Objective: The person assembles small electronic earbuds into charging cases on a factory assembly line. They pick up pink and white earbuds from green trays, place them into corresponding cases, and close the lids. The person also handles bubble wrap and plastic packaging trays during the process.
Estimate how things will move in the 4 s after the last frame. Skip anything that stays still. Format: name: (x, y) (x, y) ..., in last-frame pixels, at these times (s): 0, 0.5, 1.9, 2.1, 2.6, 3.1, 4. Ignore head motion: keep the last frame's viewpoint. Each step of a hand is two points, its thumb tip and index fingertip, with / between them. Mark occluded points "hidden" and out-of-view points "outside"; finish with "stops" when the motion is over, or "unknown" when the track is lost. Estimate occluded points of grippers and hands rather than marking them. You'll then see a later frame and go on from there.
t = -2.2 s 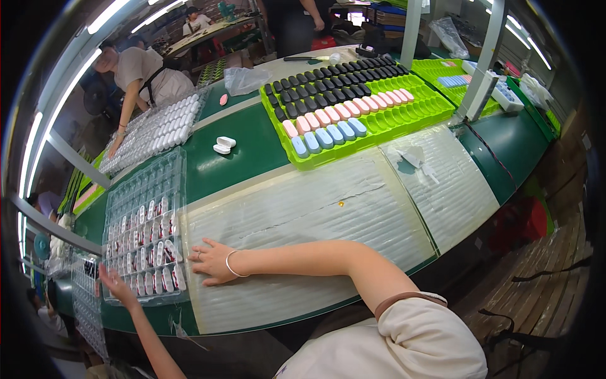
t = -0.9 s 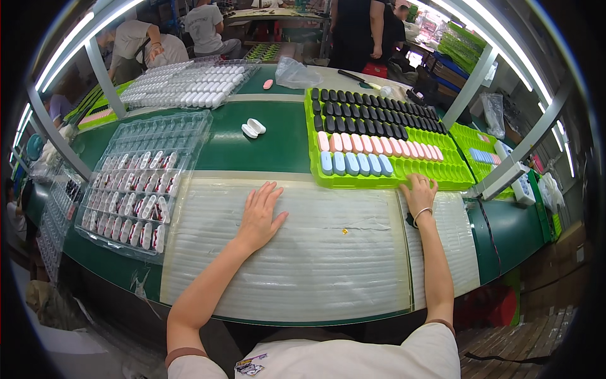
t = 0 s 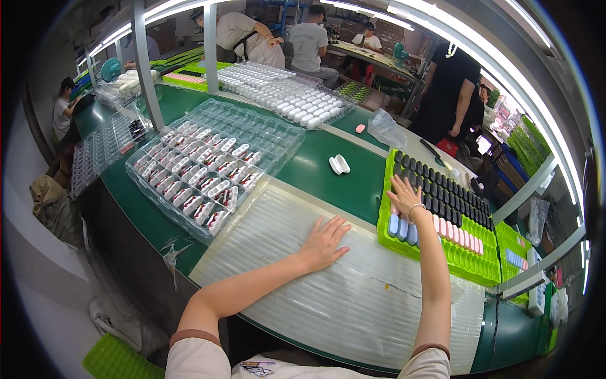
left hand: (347, 249)/(349, 226) (352, 253)/(357, 230) (346, 282)/(355, 259) (348, 281)/(355, 259) (344, 254)/(346, 240) (321, 226)/(315, 203) unknown
right hand: (388, 195)/(392, 179) (469, 247)/(474, 238) (344, 285)/(356, 251) (348, 286)/(359, 250) (349, 285)/(353, 254) (348, 285)/(352, 255) unknown

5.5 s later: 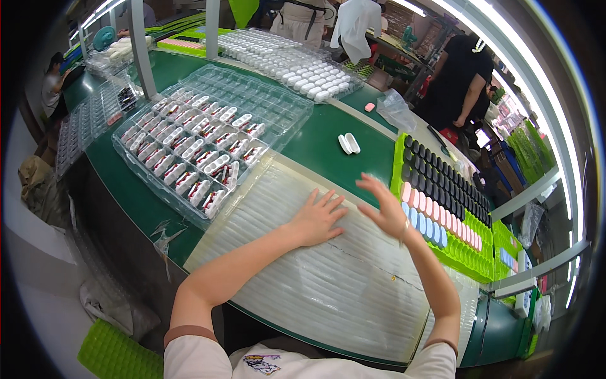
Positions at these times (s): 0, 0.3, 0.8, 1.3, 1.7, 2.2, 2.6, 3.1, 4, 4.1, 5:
white earbud charging case: (348, 144) (352, 145) (359, 243) (372, 285) stops
white foam sheet: (357, 27) (357, 27) (357, 27) (492, 231) (423, 206) (551, 216) (506, 196) (477, 229) (451, 211) (449, 210) (394, 216)
empty green plastic tray: (244, 11) (244, 11) (244, 11) (244, 11) (244, 11) (244, 11) (244, 11) (244, 11) (244, 11) (244, 11) (472, 162)
left hand: (342, 232)/(345, 209) (346, 232)/(348, 210) (342, 128)/(324, 90) (399, 257)/(418, 244) (364, 39)/(361, 30) (458, 153)/(469, 153) (429, 188)/(427, 181) (447, 209)/(422, 207) (392, 152)/(384, 151) (389, 153)/(380, 149) (361, 99)/(368, 108)
right hand: (360, 207)/(360, 183) (354, 142)/(356, 132) (364, 241)/(359, 230) (441, 223)/(486, 212) (493, 165)/(490, 157) (533, 263)/(539, 245) (508, 261)/(507, 250) (486, 270)/(489, 253) (451, 176)/(461, 169) (444, 181)/(449, 176) (500, 232)/(487, 217)

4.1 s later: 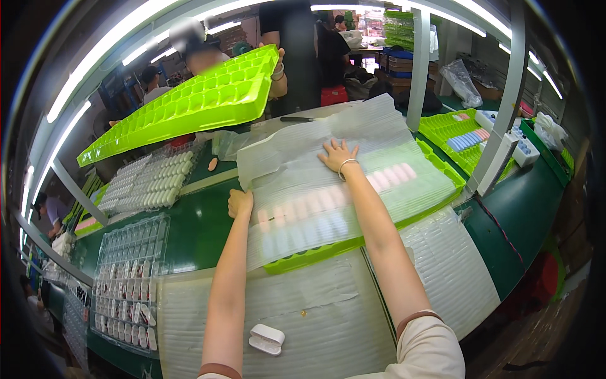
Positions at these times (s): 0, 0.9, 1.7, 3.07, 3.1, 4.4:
white earbud charging case: (266, 339) (266, 339) (266, 339) (255, 326) (254, 322) (240, 335)
white foam sheet: (339, 180) (256, 258) stops
empty green plastic tray: (185, 107) (301, 125) (342, 182) (301, 207) stops
white charging case insert: hidden hidden hidden (147, 280) (147, 278) (232, 318)
left hand: (246, 190)/(240, 192) (183, 179)/(202, 173) (267, 202)/(269, 201) (148, 276)/(145, 274) (145, 274)/(143, 273) (244, 323)/(255, 312)
right hand: (320, 155)/(325, 144) (396, 151)/(375, 148) (400, 198)/(396, 193) (282, 327)/(255, 316) (280, 324)/(253, 313) (259, 344)/(259, 327)

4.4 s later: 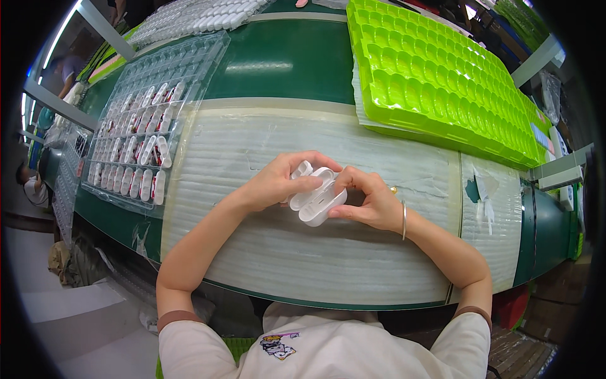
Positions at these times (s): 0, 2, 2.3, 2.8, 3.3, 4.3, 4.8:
white earbud charging case: (318, 197) (331, 205) (328, 194) (323, 187) stops
white charging case insert: (301, 171) (323, 166) (315, 155) (297, 148) (296, 151) (288, 130) (284, 128)
left hand: (320, 182)/(335, 170) (338, 185)/(343, 177) (320, 146)/(338, 133) (300, 158)/(302, 129) (288, 165)/(296, 128) (281, 126)/(284, 115) (279, 129)/(291, 115)
right hand: (329, 217)/(335, 194) (341, 220)/(327, 200) (338, 210)/(324, 188) (329, 206)/(319, 181) stops

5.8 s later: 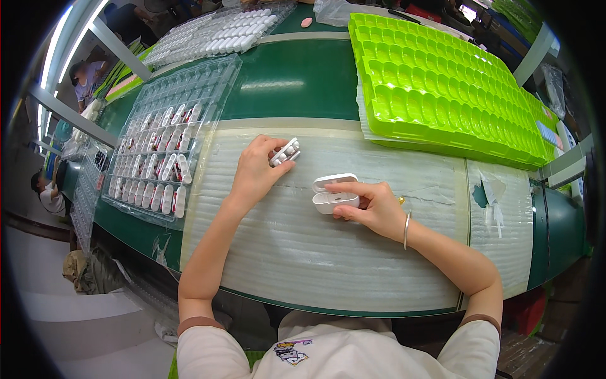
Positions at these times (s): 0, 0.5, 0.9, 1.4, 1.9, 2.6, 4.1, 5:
white earbud charging case: (335, 193) (336, 194) (345, 186) (351, 198) (351, 211) (345, 215) (346, 200) (343, 200)
white charging case insert: (285, 152) (325, 172) (341, 185) (341, 206) (341, 219) (339, 226) hidden hidden
left hand: (289, 164)/(286, 145) (323, 183)/(320, 172) (332, 197)/(335, 189) (332, 210)/(337, 206) (326, 221)/(337, 217) (326, 225)/(334, 222) (350, 209)/(341, 172) (350, 215)/(322, 214)
right hand: (336, 211)/(327, 188) (336, 209)/(331, 183) (339, 206)/(346, 159) (345, 236)/(334, 154) (340, 256)/(331, 158) (336, 257)/(326, 163) (343, 181)/(357, 184) (352, 153)/(344, 187)

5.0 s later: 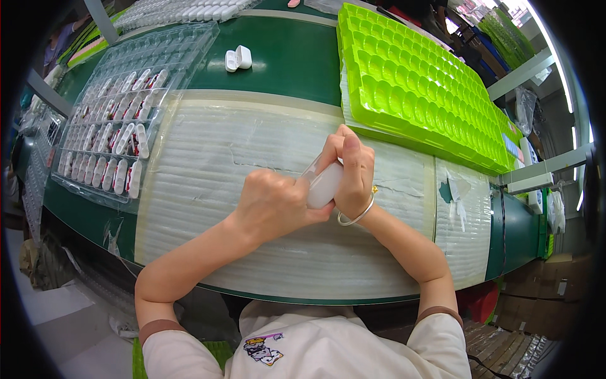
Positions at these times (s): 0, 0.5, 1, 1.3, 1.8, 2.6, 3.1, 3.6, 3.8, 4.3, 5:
white earbud charging case: (324, 184) (327, 179) (328, 178) (329, 160) (332, 180) (320, 197) (315, 197) (320, 187) (320, 191) (329, 194) (324, 182)
white charging case insert: hidden hidden hidden (328, 163) (332, 189) (322, 205) (320, 206) (321, 192) (319, 199) (329, 202) hidden
left hand: (326, 200)/(296, 198) (327, 194)/(302, 189) (325, 191)/(306, 182) (314, 173)/(299, 158) (314, 190)/(303, 170) (302, 226)/(284, 168) (323, 236)/(334, 192) (292, 169)/(282, 154) (312, 174)/(312, 172) (286, 154)/(309, 154) (319, 191)/(332, 162)
right hand: (344, 136)/(327, 171) (345, 138)/(333, 168) (340, 150)/(330, 164) (320, 185)/(346, 132) (324, 202)/(349, 162) (321, 223)/(329, 169) (321, 224)/(321, 169) (324, 213)/(325, 160) (319, 215)/(327, 169) (325, 217)/(345, 179) (321, 204)/(339, 146)

